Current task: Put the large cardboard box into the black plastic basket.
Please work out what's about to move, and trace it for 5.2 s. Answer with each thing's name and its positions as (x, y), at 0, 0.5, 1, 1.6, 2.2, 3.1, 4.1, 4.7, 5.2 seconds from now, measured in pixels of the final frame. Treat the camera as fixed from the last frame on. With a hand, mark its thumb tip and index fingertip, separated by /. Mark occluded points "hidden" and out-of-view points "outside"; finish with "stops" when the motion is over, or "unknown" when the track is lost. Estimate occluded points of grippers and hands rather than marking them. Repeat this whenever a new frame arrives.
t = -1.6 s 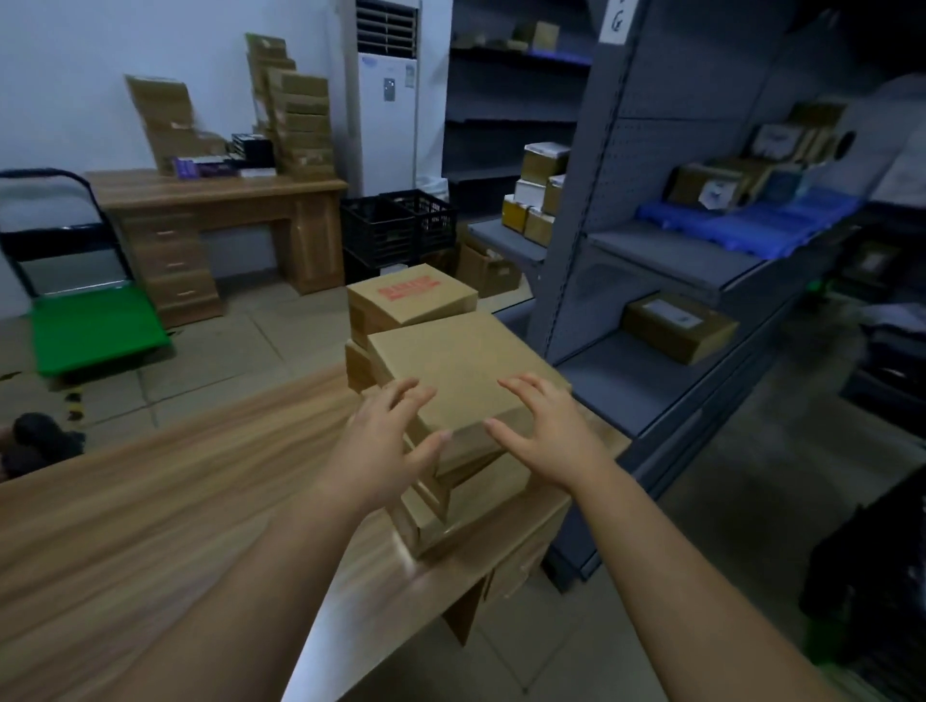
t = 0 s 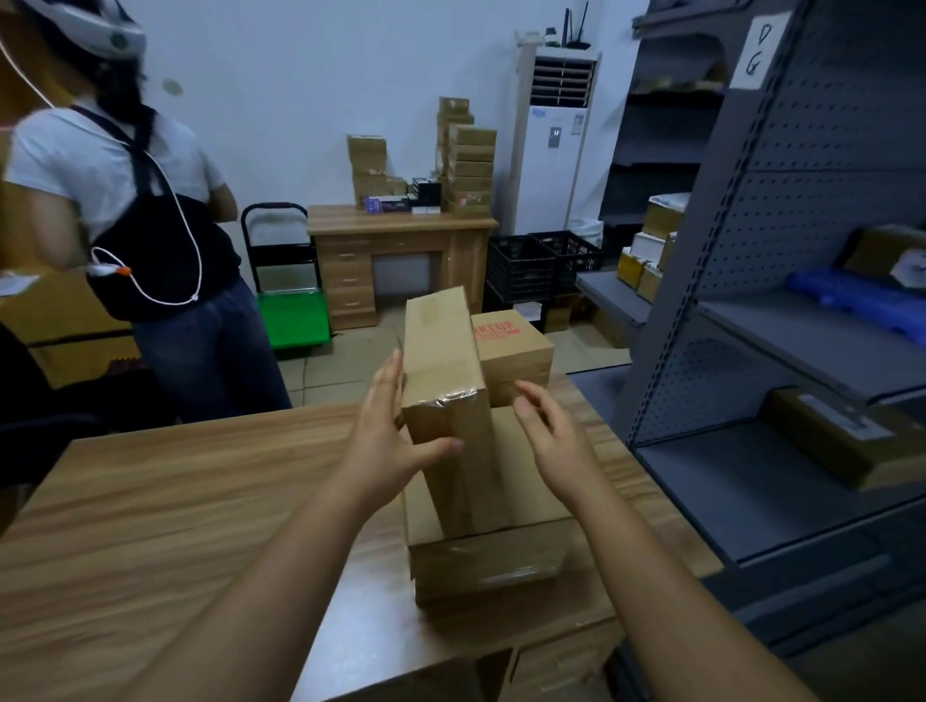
large cardboard box with torn tape mark: (450, 408) (464, 413) (475, 433) (453, 429) (312, 265) (277, 274) hidden hidden hidden
left hand: (461, 441)/(397, 348) (465, 443)/(445, 387) (450, 488)/(425, 445) (409, 494)/(381, 438) (262, 394)/(186, 311) (230, 406)/(148, 325) unknown
right hand: (514, 398)/(513, 377) (528, 389)/(528, 363) (534, 471)/(551, 444) (500, 488)/(515, 427) (372, 383)/(437, 277) (340, 391)/(412, 280) unknown

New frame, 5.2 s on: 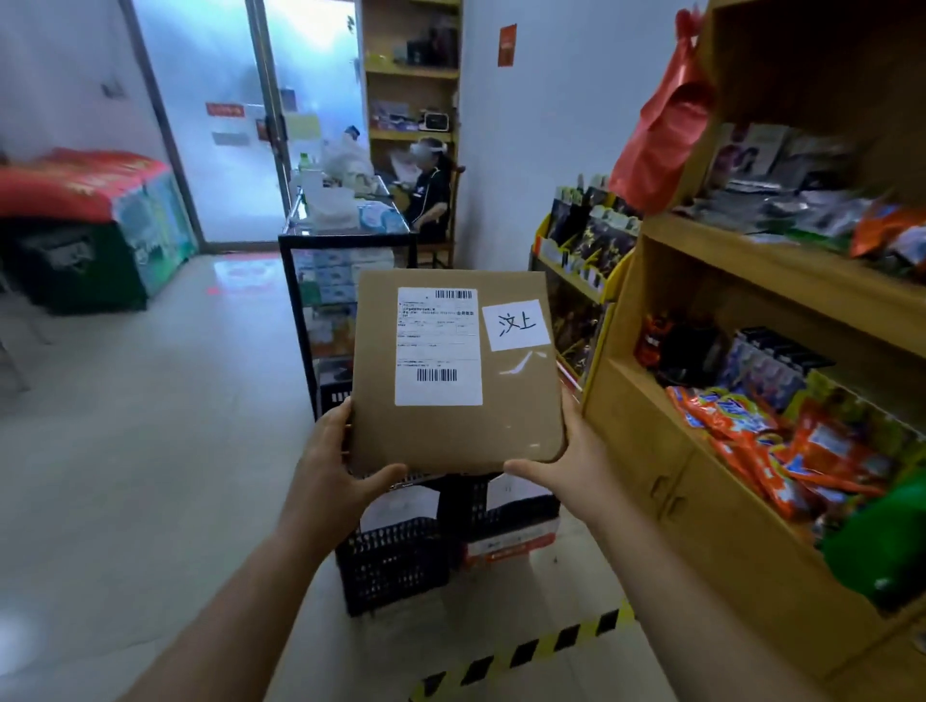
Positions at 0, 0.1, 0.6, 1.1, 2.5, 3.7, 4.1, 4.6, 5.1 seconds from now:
large cardboard box with torn tape mark: (456, 371) (487, 361) (591, 330) (491, 311) (336, 335) (374, 401) (375, 416) (378, 444) (378, 449)
left hand: (404, 468)/(359, 396) (436, 454)/(389, 385) (539, 401)/(500, 347) (460, 376)/(426, 335) (311, 392)/(282, 362) (359, 420)/(335, 411) (358, 433)/(340, 423) (362, 468)/(348, 453) (363, 476)/(345, 463)
right hand: (499, 465)/(550, 371) (526, 449)/(573, 363) (620, 404)/(653, 343) (524, 366)/(545, 316) (370, 373)/(392, 333) (400, 413)/(415, 394) (397, 433)/(412, 415) (400, 464)/(411, 443) (396, 468)/(412, 448)

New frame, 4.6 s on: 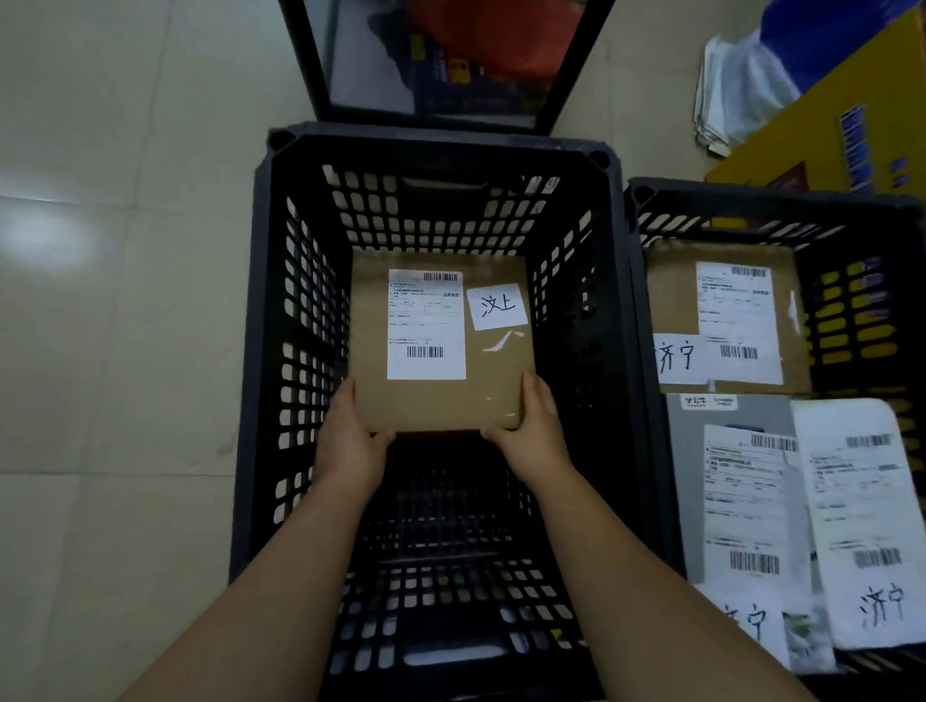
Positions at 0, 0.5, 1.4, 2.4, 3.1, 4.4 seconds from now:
left hand: (390, 430)/(360, 370) (393, 426)/(352, 374) (395, 403)/(351, 357) unknown
right hand: (485, 432)/(524, 365) (474, 421)/(521, 366) (470, 401)/(519, 350) unknown

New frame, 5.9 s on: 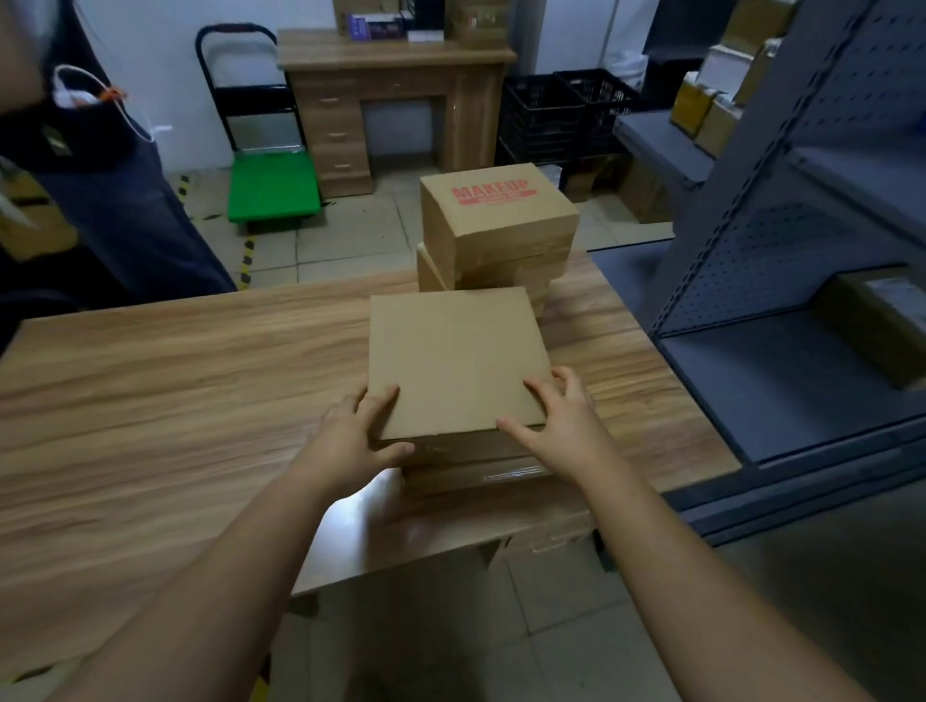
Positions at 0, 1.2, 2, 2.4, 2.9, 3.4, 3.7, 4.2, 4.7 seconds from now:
large cardboard box with white labels: (457, 369) (368, 344) (443, 376) (449, 370) (382, 321) outside outside outside outside
left hand: (410, 445)/(390, 380) (400, 392)/(365, 310) (414, 443)/(378, 386) (401, 436)/(367, 376) (342, 420)/(304, 335) (164, 217)/(1, 73) (112, 195)/outside (161, 172)/outside (190, 179)/outside
right hand: (500, 416)/(528, 377) (411, 321)/(450, 300) (513, 415)/(535, 380) (503, 430)/(542, 381) (456, 416)/(487, 333) (343, 221)/(424, 63) (296, 190)/(379, 3) (337, 164)/outside (365, 164)/outside

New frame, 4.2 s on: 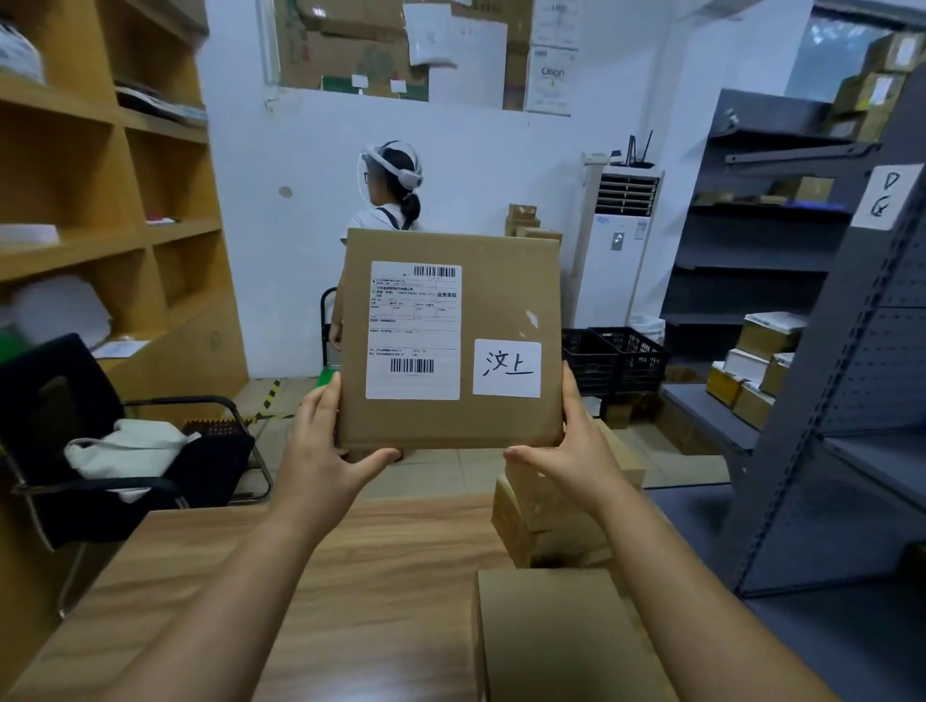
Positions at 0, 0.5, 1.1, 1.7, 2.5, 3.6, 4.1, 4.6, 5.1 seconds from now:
large cardboard box with white labels: (450, 340) (464, 344) outside hidden hidden hidden hidden hidden hidden
left hand: (394, 449)/(339, 369) (414, 457)/(344, 380) outside unknown
right hand: (503, 451)/(564, 354) (516, 448)/(567, 352) (27, 645)/(111, 438) unknown

